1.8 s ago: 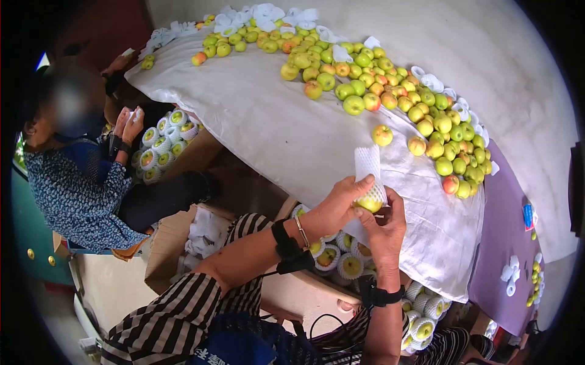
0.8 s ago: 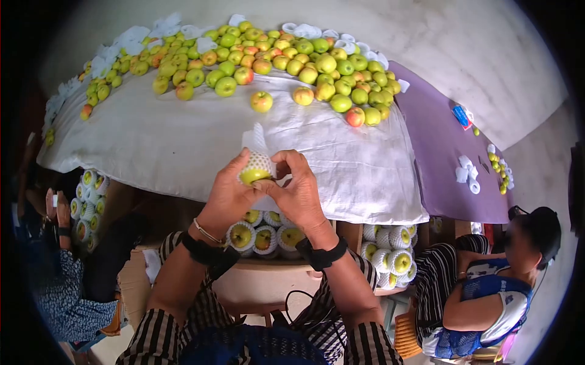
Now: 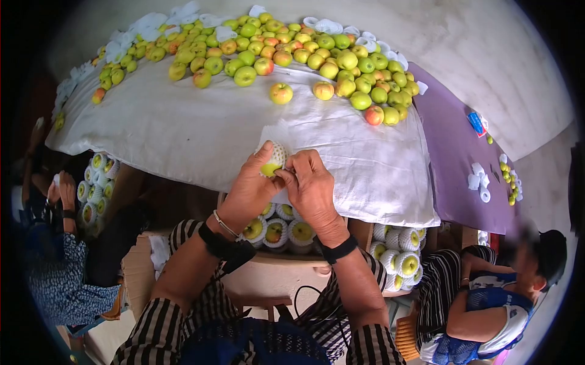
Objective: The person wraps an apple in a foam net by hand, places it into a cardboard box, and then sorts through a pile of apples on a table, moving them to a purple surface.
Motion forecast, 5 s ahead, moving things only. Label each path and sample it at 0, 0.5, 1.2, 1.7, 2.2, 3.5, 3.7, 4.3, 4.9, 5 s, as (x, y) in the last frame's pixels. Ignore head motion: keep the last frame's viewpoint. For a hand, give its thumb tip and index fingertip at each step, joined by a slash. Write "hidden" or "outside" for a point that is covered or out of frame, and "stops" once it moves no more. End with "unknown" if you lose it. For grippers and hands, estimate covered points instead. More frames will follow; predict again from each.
yellow-green apple: (272, 162) (269, 162) (273, 156) (274, 164) (276, 164) (268, 157) (262, 146) (269, 168) (251, 157) (255, 158)
white foam net sleeve: (274, 150) (270, 147) (271, 142) (270, 151) (273, 149) (269, 145) (266, 136) (270, 159) (264, 156) (263, 160)
left hand: (265, 143)/(282, 143) (266, 146)/(278, 146) (260, 140)/(278, 139) (276, 163)/(283, 154) (285, 174)/(289, 157) (266, 145)/(277, 149) (253, 132)/(266, 132) (252, 138)/(282, 140) (235, 134)/(261, 135) (240, 136)/(264, 136)
right hand: (281, 172)/(291, 163) (279, 173)/(287, 163) (281, 167)/(294, 155) (282, 178)/(282, 153) (286, 176)/(287, 157) (272, 173)/(279, 159) (280, 162)/(296, 150) (263, 190)/(284, 148) (276, 181)/(292, 161) (270, 184)/(283, 165)

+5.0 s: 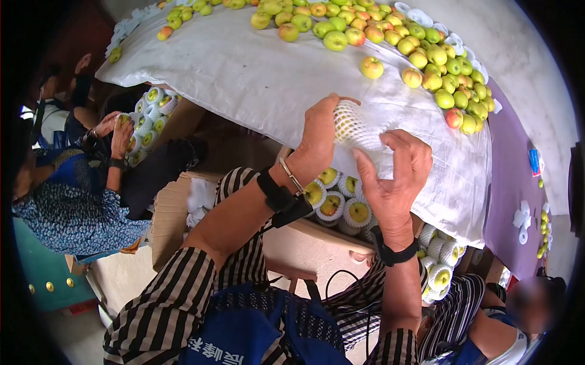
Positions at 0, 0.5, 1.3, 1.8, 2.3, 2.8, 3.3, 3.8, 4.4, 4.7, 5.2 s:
yellow-green apple: (344, 123) (350, 133) (365, 143) (372, 148) (368, 142) (356, 133) (360, 147) (358, 151) (359, 152) (363, 154) (391, 152)
white foam net sleeve: (356, 127) (361, 138) (366, 140) (371, 142) (368, 142) (356, 133) (362, 149) (358, 153) (360, 153) (359, 154) (387, 153)
left hand: (334, 96)/(358, 104) (342, 103)/(359, 118) (356, 107)/(361, 127) (383, 133)/(376, 138) (367, 159)/(362, 116) (345, 98)/(366, 110) (359, 114)/(372, 125) (357, 109)/(374, 130) (359, 112)/(375, 129) (358, 110)/(376, 130) (344, 99)/(369, 138)
right hand: (361, 154)/(383, 138) (363, 154)/(373, 143) (361, 158)/(379, 129) (359, 164)/(389, 133) (350, 166)/(395, 130) (380, 142)/(385, 141) (401, 136)/(389, 146) (390, 147)/(384, 157) (390, 145)/(395, 142) (344, 171)/(386, 118) (391, 144)/(390, 132)

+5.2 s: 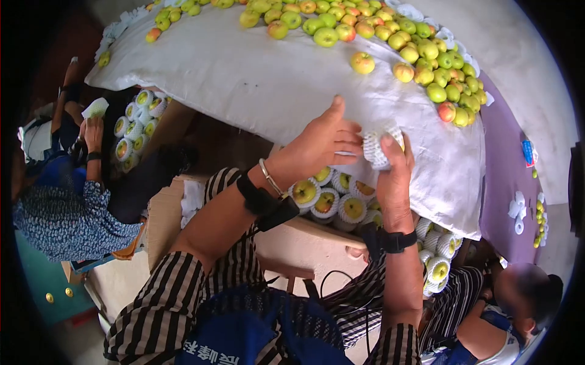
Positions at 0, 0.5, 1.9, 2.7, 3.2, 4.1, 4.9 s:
yellow-green apple: (385, 146) (390, 162) (340, 168) (348, 172) hidden hidden hidden
white foam net sleeve: (381, 147) (385, 161) (339, 168) (346, 170) hidden hidden hidden
cardboard box of wrapped apples: (337, 196) (337, 196) (337, 196) (337, 196) (334, 191) (321, 195) (321, 198)
left hand: (336, 94)/(362, 132) (334, 97)/(357, 134) (239, 67)/(267, 71) (257, 74)/(284, 86) (312, 190)/(303, 196) (257, 167)/(256, 167) (252, 183)/(249, 182)
right hand: (384, 138)/(383, 126) (368, 176)/(392, 145) (319, 163)/(354, 151) (330, 166)/(351, 154) (383, 221)/(385, 220) (380, 218)/(380, 219) (371, 225)/(375, 227)

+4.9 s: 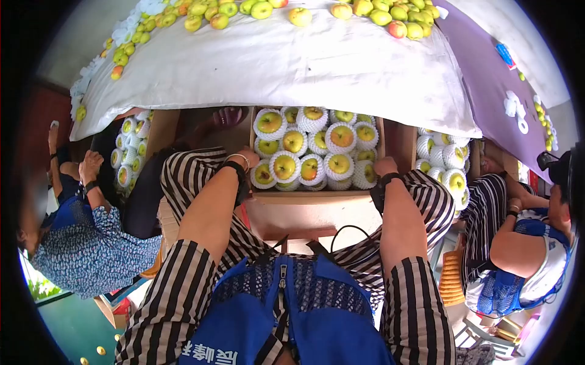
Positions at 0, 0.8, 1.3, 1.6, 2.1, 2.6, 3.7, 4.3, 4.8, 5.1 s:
yellow apple with orange blush: (341, 11) (341, 11) (341, 11) (341, 11) (341, 11) (341, 11) (341, 11) (368, 16) (406, 31) (428, 39)
yellow-green apple: (414, 31) (414, 31) (414, 31) (414, 31) (414, 31) (414, 31) (414, 31) (414, 31) (414, 31) (432, 30)
green apple: hidden hidden hidden hidden hidden hidden hidden (384, 7) (406, 23) (406, 23)
left hand: (249, 163)/(246, 163) (253, 158)/(250, 155) (252, 161)/(250, 161) (253, 154)/(252, 156) (251, 153)/(252, 158) (259, 142)/(258, 144) (321, 72)/(326, 57) (326, 68)/(330, 54) (328, 68)/(331, 54) unknown
right hand: (374, 163)/(378, 165) (374, 163)/(377, 167) (374, 160)/(377, 162) (376, 162)/(379, 164) (375, 153)/(377, 156) (375, 141)/(377, 144) (336, 12)/outside (366, 22)/(374, 9) (403, 37)/(411, 25) (425, 45)/(434, 34)

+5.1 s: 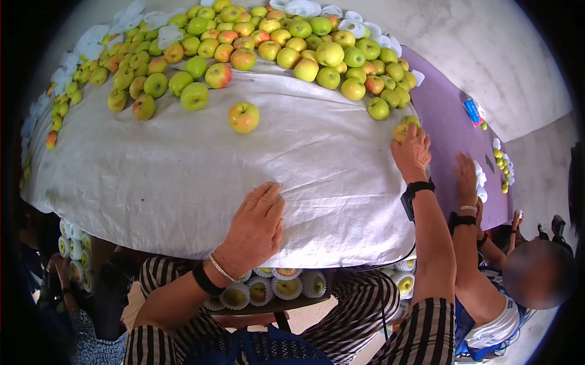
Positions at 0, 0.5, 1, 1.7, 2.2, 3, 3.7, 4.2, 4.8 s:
large pale yellow apple: (330, 54) (330, 54) (330, 54) (328, 52) (331, 58) (365, 78) (440, 146) stops
yellow-green apple: (353, 89) (353, 89) (353, 89) hidden hidden (364, 107) (384, 114) (384, 114) (393, 119)
green apple: (378, 109) (378, 109) (377, 107) (392, 121) (403, 131) stops
green apple: (328, 78) (328, 78) (328, 78) (328, 78) (328, 78) (343, 94) (352, 104) stops
right hand: (396, 142)/(410, 127) (406, 142)/(418, 129) (378, 108)/(397, 93) (314, 57)/(346, 55) (320, 68)/(347, 54) (354, 84)/(381, 80) (432, 146)/(448, 150) (432, 138)/(446, 138) (393, 131)/(392, 110)

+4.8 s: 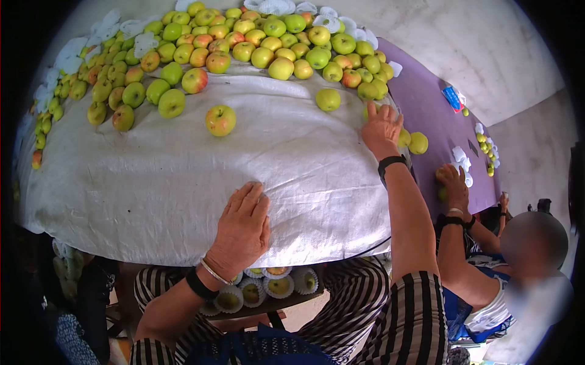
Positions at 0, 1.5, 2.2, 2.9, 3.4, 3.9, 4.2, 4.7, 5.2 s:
green apple: (382, 122) (382, 122) (382, 122) (411, 145) hidden hidden hidden hidden hidden
yellow apple: (281, 68) (263, 60) (318, 87) (374, 111) (401, 118) hidden hidden hidden hidden
green apple: (328, 99) (328, 99) (317, 104) hidden hidden hidden hidden hidden hidden
green apple: (318, 57) (318, 57) (318, 57) (318, 57) (318, 57) (312, 59) (315, 68) (319, 84) hidden
yellow-green apple: hidden hidden (299, 52) (299, 52) (299, 52) (299, 52) (298, 50) (302, 66) (335, 94)
yellow apple with orange blush: hidden hidden (318, 35) (318, 35) (318, 35) (318, 35) (318, 35) (313, 48) (313, 49)
right hand: (372, 123)/(370, 102) (251, 62)/(273, 49) (309, 94)/(326, 77) (372, 121)/(381, 106) (398, 123)/(410, 116) (307, 59)/(326, 47) (287, 54)/(310, 50) (294, 73)/(311, 60) (328, 105)/(343, 88)

